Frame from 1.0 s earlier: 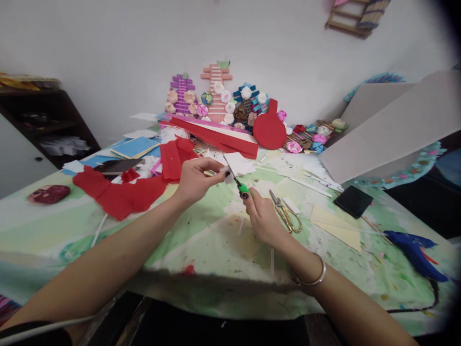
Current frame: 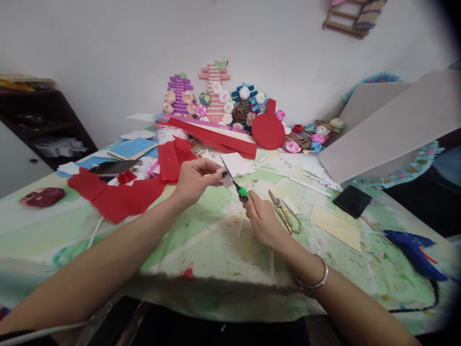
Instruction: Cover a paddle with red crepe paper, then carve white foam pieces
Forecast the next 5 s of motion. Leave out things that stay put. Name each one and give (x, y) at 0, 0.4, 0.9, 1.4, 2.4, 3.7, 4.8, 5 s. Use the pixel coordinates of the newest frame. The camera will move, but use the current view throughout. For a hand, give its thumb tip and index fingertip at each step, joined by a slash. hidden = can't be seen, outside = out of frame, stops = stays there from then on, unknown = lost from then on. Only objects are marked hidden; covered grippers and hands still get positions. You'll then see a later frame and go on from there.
green utility knife: (242, 192) (243, 191) (242, 192) (242, 193) (241, 193) (241, 193) (245, 195) (259, 220)
small white foam piece: (226, 178) (228, 179) (226, 176) (224, 175) (224, 175) (224, 176) (225, 173) (236, 189)
left hand: (227, 173)/(222, 173) (230, 175)/(225, 173) (226, 169)/(220, 169) (223, 166)/(217, 167) (223, 167)/(218, 166) (223, 167)/(218, 166) (225, 168)/(220, 165) (236, 184)/(231, 181)
right hand: (244, 197)/(247, 210) (244, 194)/(245, 207) (243, 196)/(245, 208) (243, 197)/(244, 209) (243, 196)/(245, 209) (243, 196)/(245, 210) (246, 201)/(248, 213) (258, 232)/(258, 243)

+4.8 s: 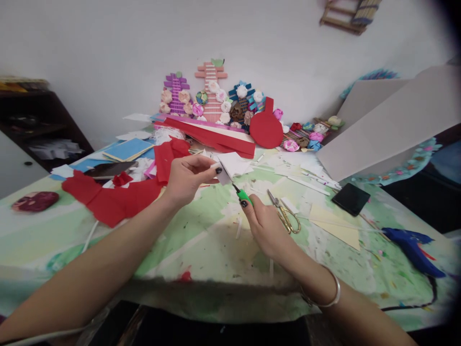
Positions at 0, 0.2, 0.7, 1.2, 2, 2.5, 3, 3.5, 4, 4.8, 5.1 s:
green utility knife: (243, 196) (257, 221) (245, 306) (241, 294) (245, 309) (247, 314) (249, 315) (274, 318) (269, 286) (255, 262) (249, 252)
small white foam piece: (222, 174) (233, 190) (223, 255) (227, 257) (231, 260) (231, 261) (230, 262) (214, 259) (218, 291) (221, 285) (216, 284)
left hand: (222, 168)/(217, 165) (233, 185)/(229, 182) (225, 260)/(226, 259) (229, 262)/(228, 258) (232, 265)/(228, 261) (232, 267)/(228, 262) (232, 263)/(228, 261) (212, 255)/(207, 249) (209, 283)/(204, 274) (220, 285)/(222, 278) (224, 287)/(224, 288)
right hand: (244, 202)/(247, 214) (256, 233)/(256, 244) (246, 327)/(238, 306) (245, 317)/(237, 299) (248, 336)/(243, 333) (250, 342)/(246, 343) (252, 342)/(249, 345) (276, 342)/outside (226, 317)/(247, 291) (230, 292)/(241, 277) (231, 286)/(237, 256)

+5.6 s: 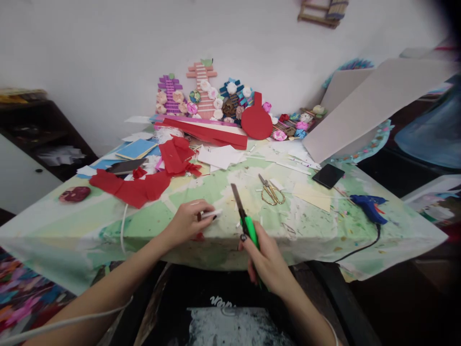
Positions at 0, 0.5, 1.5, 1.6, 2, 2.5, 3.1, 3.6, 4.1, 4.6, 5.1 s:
green utility knife: (249, 229) (239, 250) (231, 250) (231, 250) (228, 248) (227, 247) (228, 253) stops
small white foam piece: (211, 213) (213, 224) stops
right hand: (242, 236)/(240, 232) (239, 265)/(235, 233) (233, 262)/(229, 232) (233, 262)/(228, 231) (231, 260)/(226, 230) (231, 262)/(225, 229) (235, 271)/(227, 236) (234, 269)/(227, 233) (234, 270)/(228, 235) (235, 267)/(227, 236) (236, 266)/(229, 236)

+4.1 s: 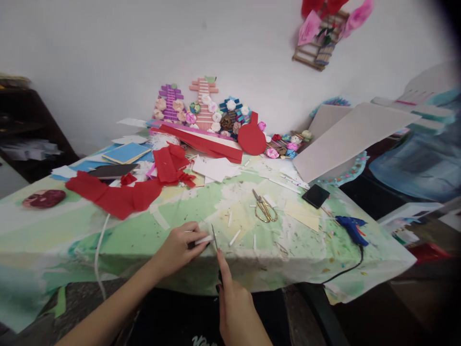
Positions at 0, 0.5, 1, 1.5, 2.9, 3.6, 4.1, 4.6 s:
green utility knife: (220, 272) (219, 271) (219, 271) (218, 281) stops
left hand: (206, 240)/(210, 243) (208, 239)/(209, 245) (208, 240)/(209, 246) (206, 247)/(208, 252) stops
right hand: (225, 294)/(220, 253) (225, 290)/(219, 254) (226, 289)/(220, 254) (219, 303)/(219, 262) (221, 301)/(219, 258) (223, 302)/(219, 259) stops

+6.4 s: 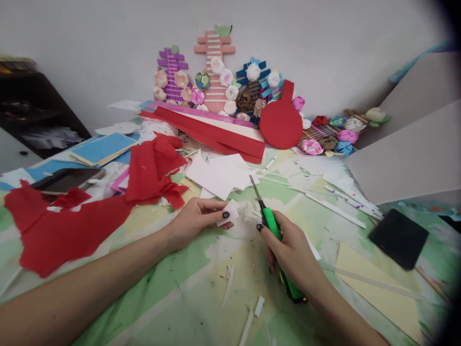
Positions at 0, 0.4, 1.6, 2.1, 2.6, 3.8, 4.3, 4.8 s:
green utility knife: (275, 235) (280, 235) (275, 232) (269, 222) (260, 253) (256, 265) (257, 263) (266, 253)
small white foam piece: (229, 213) (226, 208) (228, 221) (229, 221) (216, 250) (224, 247) (223, 247) (208, 252)
left hand: (230, 215)/(236, 209) (226, 210)/(234, 207) (230, 224)/(232, 217) (233, 228)/(237, 219) (233, 242)/(234, 240) (232, 249)/(229, 251) (230, 253)/(230, 252) (225, 239)/(226, 246)
right hand: (262, 228)/(257, 220) (262, 222)/(259, 219) (272, 236)/(268, 233) (268, 225)/(268, 237) (246, 251)/(252, 256) (234, 265)/(249, 261) (235, 264)/(252, 260) (248, 252)/(258, 254)

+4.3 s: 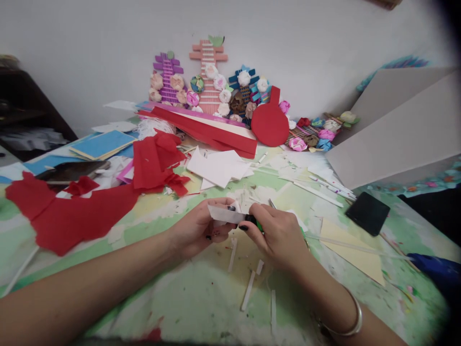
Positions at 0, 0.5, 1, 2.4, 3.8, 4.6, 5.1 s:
green utility knife: (257, 224) (264, 216) (258, 226) (257, 226) (264, 206) (281, 222) (281, 222)
small white foam piece: (230, 210) (219, 215) (231, 210) (234, 214) (225, 212) (230, 212) (237, 201)
left hand: (237, 213)/(236, 215) (232, 204)/(232, 210) (235, 215)/(234, 214) (234, 220)/(238, 220) (236, 202)/(237, 203) (226, 220)/(238, 204) (231, 212)/(234, 189)
right hand: (241, 223)/(252, 226) (250, 214)/(257, 221) (243, 225)/(252, 229) (242, 225)/(251, 229) (265, 206)/(262, 191) (243, 219)/(233, 208) (249, 210)/(241, 203)

